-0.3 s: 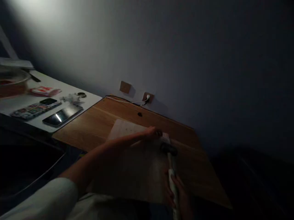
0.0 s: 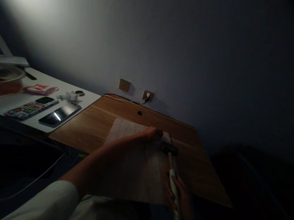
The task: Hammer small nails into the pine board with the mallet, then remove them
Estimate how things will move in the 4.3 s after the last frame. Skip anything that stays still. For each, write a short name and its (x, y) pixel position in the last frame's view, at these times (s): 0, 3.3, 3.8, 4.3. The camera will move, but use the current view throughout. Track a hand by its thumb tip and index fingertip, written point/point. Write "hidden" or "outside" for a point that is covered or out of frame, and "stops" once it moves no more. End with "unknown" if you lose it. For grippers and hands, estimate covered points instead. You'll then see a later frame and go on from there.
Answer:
left hand: (157, 137)/(161, 137) (144, 149)/(146, 149) (153, 135)/(156, 134) (153, 136)/(156, 136)
right hand: (171, 174)/(166, 176) (167, 166)/(169, 160) (167, 164)/(171, 161) (169, 166)/(171, 159)

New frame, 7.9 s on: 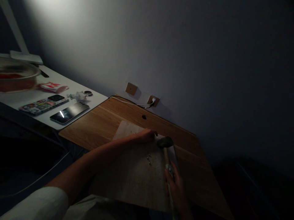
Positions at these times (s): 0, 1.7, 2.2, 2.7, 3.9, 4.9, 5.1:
black-headed mallet with pale grip: (168, 163) (166, 167) (167, 168) (166, 168) (159, 152) (162, 165) (162, 165)
left hand: (152, 140)/(157, 137) (151, 155)/(151, 158) (152, 156)/(152, 159) (146, 137)/(150, 137) (147, 138)/(152, 133) (150, 160)/(151, 162) (145, 142)/(149, 144)
right hand: (167, 167)/(167, 160) (166, 174)/(167, 166) (166, 175)/(167, 167) (166, 174)/(166, 166) (157, 157)/(159, 150) (162, 173)/(162, 163) (162, 173)/(163, 163)

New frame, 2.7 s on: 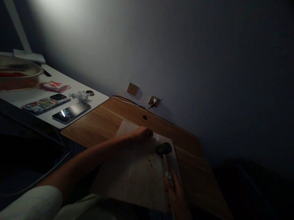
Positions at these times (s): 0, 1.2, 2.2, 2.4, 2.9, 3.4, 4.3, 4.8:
black-headed mallet with pale grip: (167, 169) (159, 153) (163, 166) (163, 166) (163, 167) (163, 167) (163, 166) (160, 155)
small metal nail: hidden hidden hidden (149, 139) (146, 133) stops
left hand: (147, 137)/(151, 138) (148, 138)/(153, 133) (150, 160)/(151, 162) (146, 143)/(149, 144) (142, 134)/(145, 136) (142, 135)/(144, 136) (143, 135)/(146, 135) (143, 136)/(147, 135)
right hand: (167, 175)/(167, 166) (157, 158)/(159, 151) (163, 173)/(163, 163) (162, 174)/(163, 164) (164, 173)/(164, 164) (163, 174)/(163, 165) (164, 173)/(162, 165) (159, 161)/(160, 153)

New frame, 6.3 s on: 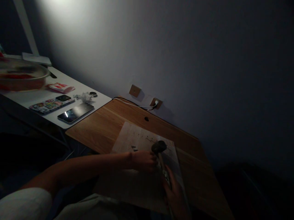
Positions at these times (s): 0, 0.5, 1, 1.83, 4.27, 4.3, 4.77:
black-headed mallet with pale grip: (163, 167) (163, 166) (163, 166) (156, 151) (154, 157) (154, 157) (149, 148)
small metal nail: (146, 142) (143, 133) (144, 134) (144, 132) hidden hidden hidden
left hand: (154, 168)/(152, 169) (140, 134)/(142, 135) (141, 135)/(144, 136) (140, 136)/(146, 133) (138, 134)/(140, 134) (137, 134)/(141, 134) (138, 134)/(143, 128)
right hand: (163, 173)/(163, 164) (163, 173)/(164, 166) (163, 173)/(164, 166) (153, 156)/(155, 149) unknown

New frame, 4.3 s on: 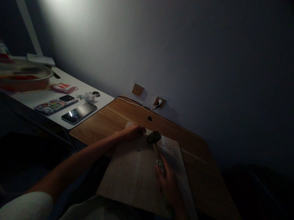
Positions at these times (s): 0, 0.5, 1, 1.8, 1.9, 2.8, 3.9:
black-headed mallet with pale grip: (158, 158) (153, 149) (155, 154) (158, 162) (158, 162) (158, 163) (151, 147)
small metal nail: (139, 150) (139, 150) hidden hidden hidden (139, 131) (140, 129)
left hand: (141, 134)/(144, 134) (141, 134)/(146, 128) (139, 146)/(142, 149) (141, 149)/(142, 153) (141, 154)/(143, 157) (135, 132)/(139, 132) (136, 133)/(141, 129)
right hand: (156, 161)/(158, 153) (151, 154)/(153, 146) unknown

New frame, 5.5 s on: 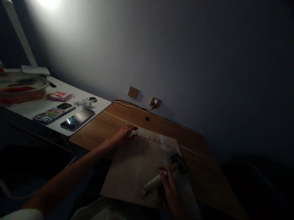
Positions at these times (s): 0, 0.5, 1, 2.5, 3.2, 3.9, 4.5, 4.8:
black-headed mallet with pale grip: (164, 174) (162, 172) (152, 165) stops
small metal nail: (164, 142) (164, 142) (164, 142) (164, 142) (164, 142) (164, 142) (164, 137) (164, 134)
small metal nail: (137, 133) (137, 133) (137, 133) (137, 133) (137, 133) (137, 133) (136, 130) (138, 127)
left hand: (134, 135)/(137, 131) (116, 156)/(122, 154) (142, 167)/(145, 160) (122, 160)/(129, 160) (130, 129)/(135, 129) (136, 120)/(133, 123) (135, 131)/(135, 132) (138, 124)/(137, 127)
right hand: (163, 170)/(158, 170) (166, 178)/(165, 171) unknown

